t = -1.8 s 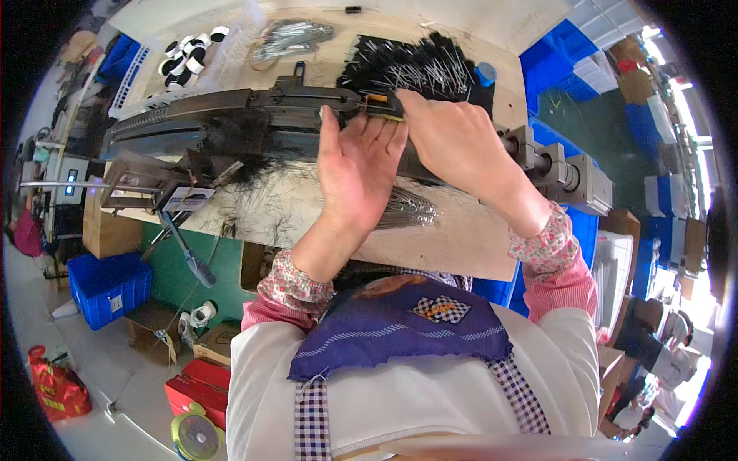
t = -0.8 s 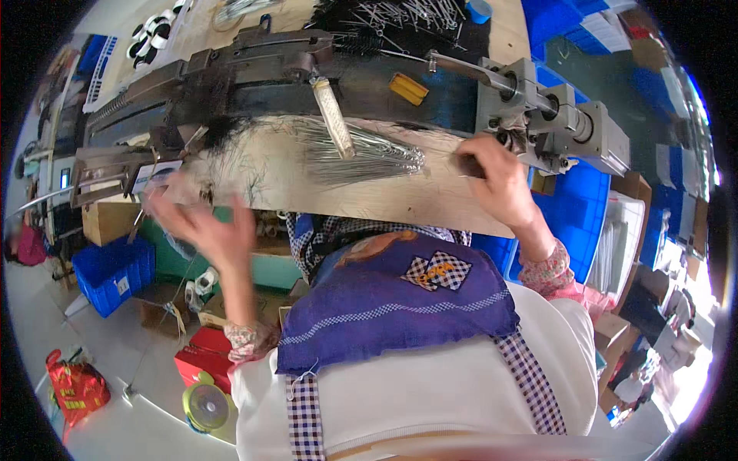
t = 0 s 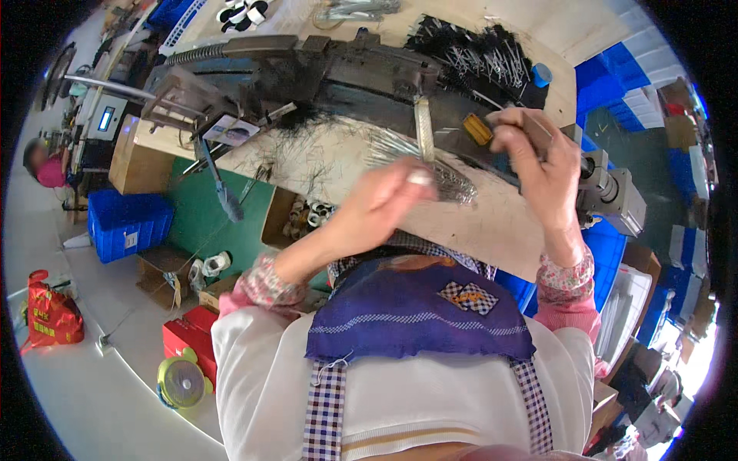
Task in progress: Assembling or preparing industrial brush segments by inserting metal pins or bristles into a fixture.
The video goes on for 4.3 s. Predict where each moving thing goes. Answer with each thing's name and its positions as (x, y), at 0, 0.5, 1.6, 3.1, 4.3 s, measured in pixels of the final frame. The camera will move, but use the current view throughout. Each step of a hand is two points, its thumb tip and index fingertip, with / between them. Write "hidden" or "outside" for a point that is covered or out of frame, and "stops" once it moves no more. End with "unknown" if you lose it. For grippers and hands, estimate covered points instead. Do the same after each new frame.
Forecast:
yellow bristle holder: (477, 128) (477, 128) (477, 128) hidden (444, 78)
flat gray metal comb: (535, 133) (468, 108) (436, 71) hidden (474, 59)
silver clamp handle: (424, 128) (388, 79) (414, 123) stops
looped wire brush stem: (484, 98) (470, 81) hidden hidden hidden
looped wire brush stem: hidden hidden (437, 66) (467, 87) (467, 87)
left hand: (421, 182)/(425, 187) (347, 75)/(360, 77) (364, 103)/(397, 122) (512, 124)/(508, 145) (394, 60)/(463, 81)
right hand: (499, 126)/(499, 120) (490, 116)/(484, 94) (431, 76)/(431, 63) (482, 148)/(484, 139) (498, 81)/(484, 47)

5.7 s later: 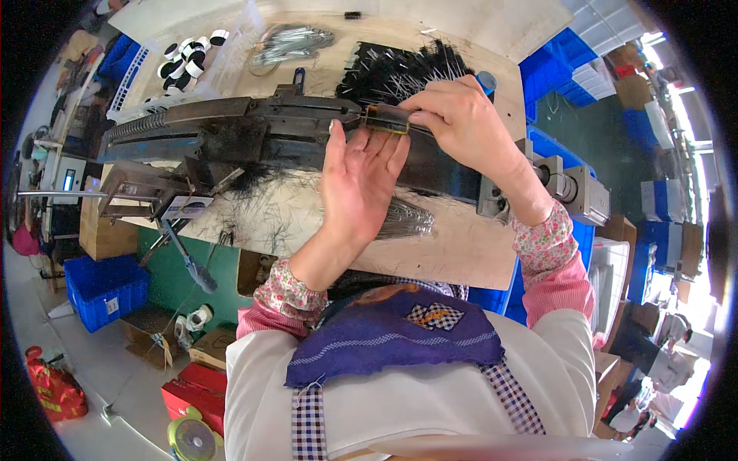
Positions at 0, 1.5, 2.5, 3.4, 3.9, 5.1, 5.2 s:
yellow bristle holder: (386, 120) (413, 156) (417, 154) (417, 154) (417, 154) (416, 151) (412, 149)
flat gray metal comb: (393, 114) (411, 230) (495, 173) (427, 136) (394, 122) hidden hidden
looped wire brush stem: hidden hidden hidden (451, 181) (393, 128) stops
left hand: (332, 121)/(385, 114) (403, 166)/(411, 159) (398, 239)/(395, 241) (430, 190)/(428, 193) (346, 128)/(357, 120) (216, 181)/(236, 185) (218, 182)/(234, 183)
right hand: (418, 117)/(411, 109) (422, 224)/(414, 210) (456, 169)/(450, 161) (426, 84)/(423, 70) (393, 128)/(388, 112) (429, 148)/(428, 136) (420, 140)/(421, 130)

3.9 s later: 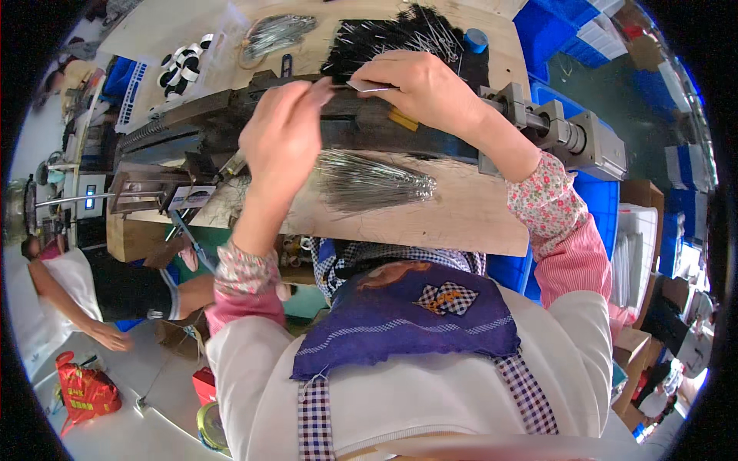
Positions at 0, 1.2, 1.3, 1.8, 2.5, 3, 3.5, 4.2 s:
yellow bristle holder: (404, 119) (410, 116) (406, 115) (484, 165) (379, 88) (363, 86) (356, 87) (349, 87)
flat gray metal comb: (367, 85) hidden hidden hidden hidden (391, 56) (355, 80) (360, 80)
left hand: (316, 99)/(324, 90) (219, 172)/(239, 173) (220, 173)/(236, 171) (426, 99)/(429, 123) (358, 86)/(382, 103) (300, 87)/(376, 78) (302, 95)/(363, 81) (295, 99)/(354, 91)
right hand: (366, 91)/(359, 77) (423, 111)/(420, 99) (413, 104)/(412, 93) (481, 151)/(495, 146) (385, 80)/(376, 76) (409, 67)/(391, 43) (377, 80)/(369, 75) (384, 93)/(389, 82)

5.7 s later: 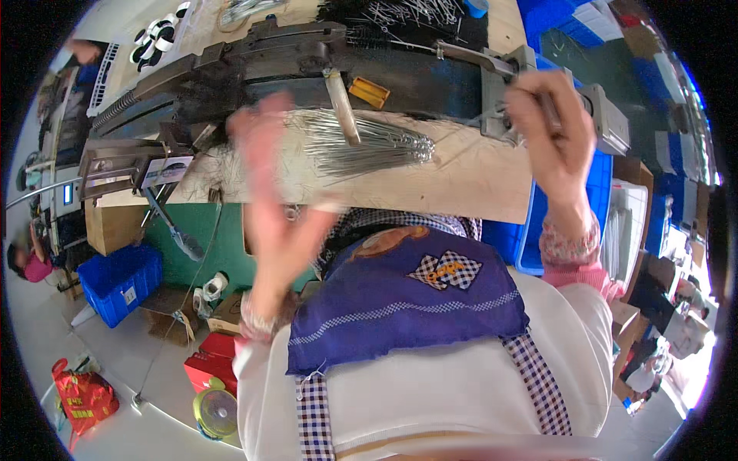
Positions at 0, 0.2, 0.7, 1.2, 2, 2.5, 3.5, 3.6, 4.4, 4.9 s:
yellow bristle holder: (369, 92) (369, 92) (369, 92) (369, 92) (369, 92) (369, 92) (462, 120) (476, 124) (380, 41) (357, 41)
flat gray metal comb: (550, 113) (483, 82) (391, 55) (372, 49) (340, 39) (336, 40) hidden hidden (392, 4) (379, 17)
silver clamp handle: (343, 107) (343, 107) (301, 63) (239, 104) (238, 93) (312, 84) (311, 101) stops
looped wire brush stem: (398, 43) (398, 43) (379, 31) hidden hidden hidden hidden hidden hidden hidden
looped wire brush stem: (473, 129) (426, 104) (255, 54) (431, 64) (343, 41) (334, 40) (364, 38) stops
left hand: (332, 177)/(273, 114) (368, 154)/(376, 149) (305, 72)/(326, 85) (423, 81)/(420, 86) (222, 61)/(259, 58) (341, 85)/(354, 93) (428, 69)/(432, 102) (428, 54)/(434, 76) (362, 40)/(391, 51) (301, 43)/(378, 34)
right hand: (508, 95)/(509, 88) (437, 67)/(426, 52) (423, 56)/(403, 41) outside (351, 41)/(350, 28) (344, 45)/(347, 35) (464, 111)/(477, 101) (481, 114)/(491, 106) (387, 25)/(379, 27) (395, 64)/(355, 39)

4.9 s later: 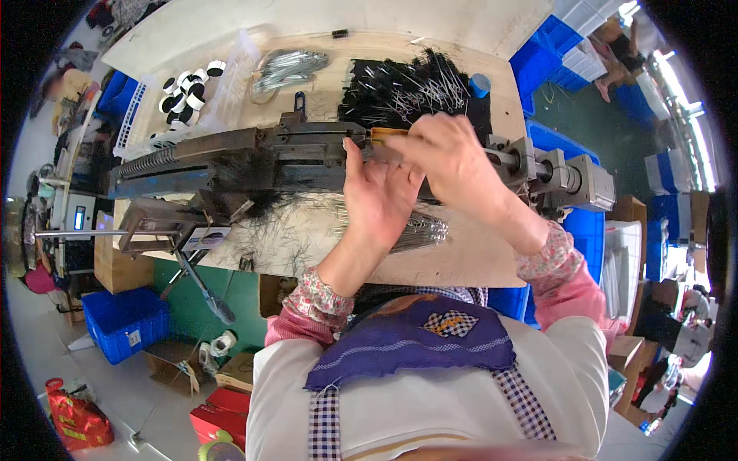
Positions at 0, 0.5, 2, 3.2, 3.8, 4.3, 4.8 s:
yellow bristle holder: (386, 135) (389, 138) (420, 166) stops
flat gray metal comb: (407, 115) (396, 131) (418, 230) hidden hidden (410, 134) (377, 135)
looped wire brush stem: hidden hidden hidden (394, 190) (457, 179) (398, 141) (380, 140)
left hand: (344, 137)/(406, 131) (343, 140)/(396, 129) (333, 263)/(303, 226) (413, 197)/(429, 219) (445, 188)/(444, 191) (352, 152)/(362, 129) (378, 191)/(368, 183)
right hand: (422, 162)/(392, 140) (418, 135)/(408, 126) (434, 226)/(425, 215) (448, 148)/(433, 136) (462, 75)/(466, 67) (400, 138)/(395, 126) (375, 140)/(371, 129)

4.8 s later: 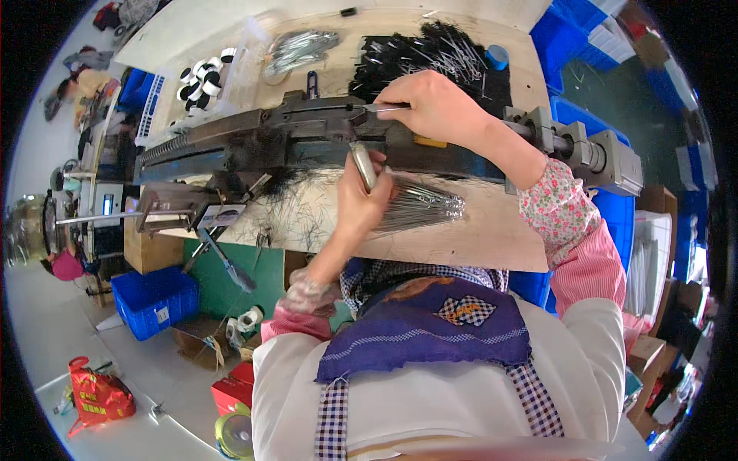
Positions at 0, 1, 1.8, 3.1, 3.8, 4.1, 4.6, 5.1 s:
yellow bristle holder: (429, 142) (506, 205) (415, 108) (395, 107) (405, 120) (430, 146) stops
flat gray metal comb: (385, 107) (518, 191) (425, 75) (390, 79) (441, 181) (452, 209) (477, 204) (535, 170)
blue-handled lever: (235, 272) (235, 272) (235, 272) (235, 272) (235, 272) (235, 272) (200, 273) (235, 275)
looped wire brush stem: (381, 111) (427, 117) stops
left hand: (388, 164)/(379, 156) (450, 119)/(455, 142) (394, 103)/(438, 102) (336, 115)/(397, 109) (377, 119)/(403, 116) (412, 167)/(429, 156) (216, 278)/(185, 280) (421, 225)/(420, 208)
right hand: (383, 112)/(379, 102) (505, 191)/(515, 184) (419, 93)/(406, 91) (413, 88)/(406, 73) (452, 165)/(442, 141) (465, 210)/(458, 200) (473, 217)/(467, 203) (506, 158)/(496, 137)

